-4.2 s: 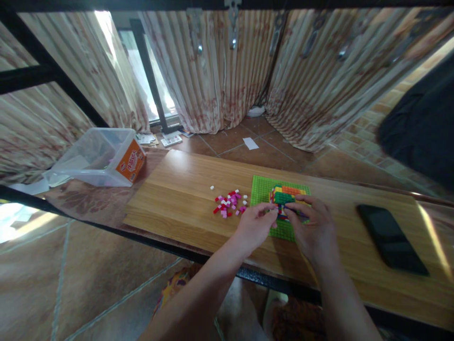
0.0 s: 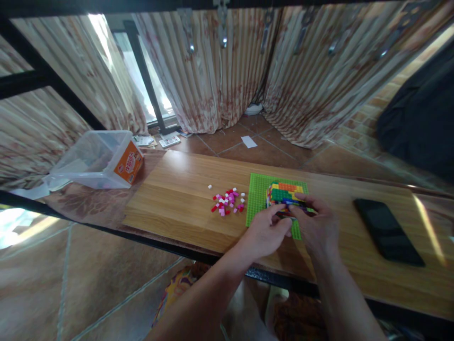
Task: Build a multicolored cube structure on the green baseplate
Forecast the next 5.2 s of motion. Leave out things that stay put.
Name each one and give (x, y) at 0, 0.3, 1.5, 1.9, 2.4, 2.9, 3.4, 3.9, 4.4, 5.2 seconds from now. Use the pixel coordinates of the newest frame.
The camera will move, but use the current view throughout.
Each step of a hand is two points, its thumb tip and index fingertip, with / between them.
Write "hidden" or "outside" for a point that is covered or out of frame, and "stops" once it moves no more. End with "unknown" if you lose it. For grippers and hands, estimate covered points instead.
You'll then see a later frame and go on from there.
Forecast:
small purple brick: hidden (262, 217) (285, 208) (287, 207) (288, 208) (288, 208) hidden hidden hidden hidden
left hand: (292, 219)/(292, 209) (255, 189)/(273, 195) (280, 217)/(287, 211) (288, 226)/(293, 213) (291, 230)/(295, 214) (284, 231)/(288, 211) (207, 198)/(215, 197) (208, 192)/(214, 191) (208, 188)/(208, 189) (216, 197)/(219, 202)
right hand: (292, 205)/(295, 196) (289, 207)/(286, 202) (291, 209)/(290, 208) (291, 207)/(291, 207) (292, 207)/(295, 206) unknown

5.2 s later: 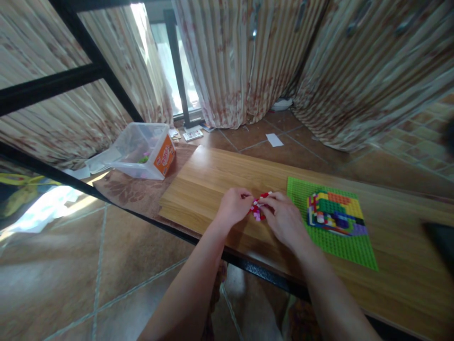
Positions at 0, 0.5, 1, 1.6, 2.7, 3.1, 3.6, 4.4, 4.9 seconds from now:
handful of small white bricks: hidden hidden hidden (261, 199) (249, 199) (241, 197) hidden hidden (248, 201)
left hand: (252, 198)/(255, 204) (258, 204)/(259, 206) (263, 200)/(265, 205) (265, 195)/(263, 200) (256, 192)/(254, 198) (247, 187)/(249, 192) (256, 192)/(258, 199) (257, 197)/(265, 198) (250, 193)/(256, 192)
right hand: (260, 206)/(256, 206) (263, 211)/(258, 209) (272, 198)/(269, 196) (267, 201)/(264, 201) (272, 206)/(271, 203) (269, 208)/(267, 206) (273, 204)/(270, 205) (274, 194)/(270, 190) (272, 194)/(270, 197)

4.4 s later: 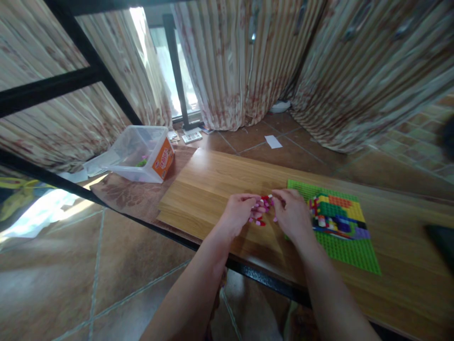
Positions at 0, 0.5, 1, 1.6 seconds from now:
left hand: (257, 201)/(265, 202) (251, 197)/(256, 195) (248, 192)/(251, 193) (242, 188)/(255, 195)
right hand: (275, 197)/(271, 193) (273, 197)/(270, 200) (263, 201)/(259, 202) (265, 200)/(262, 204)

